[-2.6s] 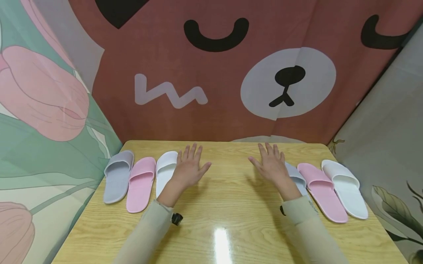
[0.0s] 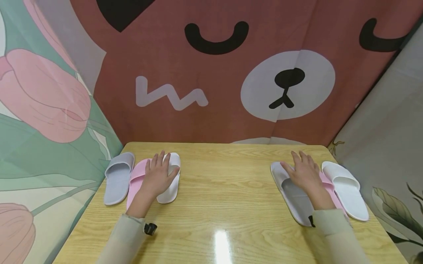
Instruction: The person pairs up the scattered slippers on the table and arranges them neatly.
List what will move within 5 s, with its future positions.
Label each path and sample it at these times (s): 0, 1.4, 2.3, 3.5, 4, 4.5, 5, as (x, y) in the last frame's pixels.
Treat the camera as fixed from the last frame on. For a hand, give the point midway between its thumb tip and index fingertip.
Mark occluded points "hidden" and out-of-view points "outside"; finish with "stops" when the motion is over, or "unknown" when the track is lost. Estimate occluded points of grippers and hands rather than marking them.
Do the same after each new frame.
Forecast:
left hand: (175, 161) (164, 162) (158, 163) (154, 166) (153, 167) unknown
right hand: (290, 157) (303, 164) (306, 168) (308, 171) stops

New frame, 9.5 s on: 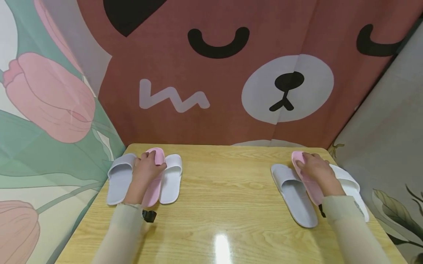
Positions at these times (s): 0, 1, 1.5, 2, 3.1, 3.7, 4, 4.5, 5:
pink slipper: (152, 177) (158, 174) (161, 173) (164, 172) (172, 170) (176, 169) (178, 169) (181, 168) (186, 168)
pink slipper: (312, 180) (305, 175) (301, 174) (298, 172) (289, 171) (286, 169) (284, 169) (279, 169) (274, 168)
left hand: (160, 158) (167, 155) (170, 154) (173, 153) (182, 151) (186, 151) (188, 150) (191, 150) (195, 150)
right hand: (301, 157) (294, 154) (292, 152) (289, 152) (282, 150) (280, 149) (277, 149) (273, 148) (269, 148)

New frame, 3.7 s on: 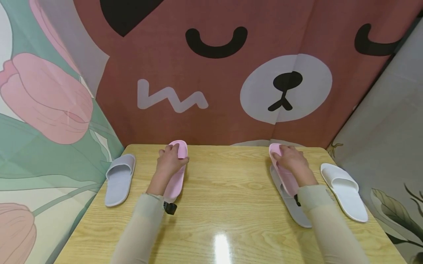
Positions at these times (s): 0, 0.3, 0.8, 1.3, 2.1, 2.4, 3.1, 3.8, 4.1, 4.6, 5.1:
pink slipper: (174, 169) (177, 169) (180, 169) (184, 168) (191, 168) (193, 167) (200, 166) (207, 166) (208, 166) (211, 167) (213, 167)
pink slipper: (285, 169) (282, 169) (278, 169) (273, 168) (266, 165) (263, 165) (256, 164) (252, 165) (251, 165) (245, 165) (242, 166)
left hand: (185, 151) (187, 151) (190, 150) (194, 150) (201, 150) (203, 150) (210, 149) (216, 149) (218, 150) (220, 151) unknown
right hand: (279, 149) (276, 149) (272, 148) (267, 148) (261, 145) (259, 145) (252, 144) (249, 147) (247, 146) (242, 148) (239, 149)

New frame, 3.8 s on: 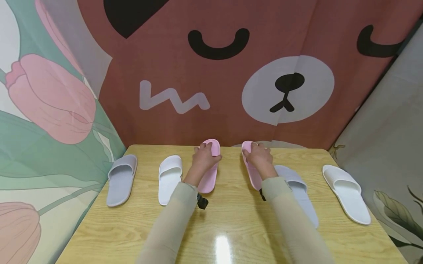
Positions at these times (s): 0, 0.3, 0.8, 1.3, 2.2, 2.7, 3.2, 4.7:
pink slipper: (208, 166) (210, 167) (213, 168) (215, 168) stops
pink slipper: (254, 166) (252, 166) (247, 166) (243, 167) (241, 168) stops
right hand: (250, 148) (248, 147) (243, 149) (240, 150) (237, 152) (237, 153) (238, 153) (249, 144)

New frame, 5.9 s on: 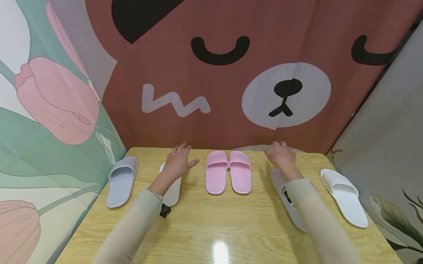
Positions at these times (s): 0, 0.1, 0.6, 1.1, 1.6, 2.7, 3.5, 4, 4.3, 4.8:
right hand: (272, 147) (274, 147) (284, 150) (289, 153) (295, 157) (314, 165) (322, 169) (327, 173) (330, 174) (331, 176)

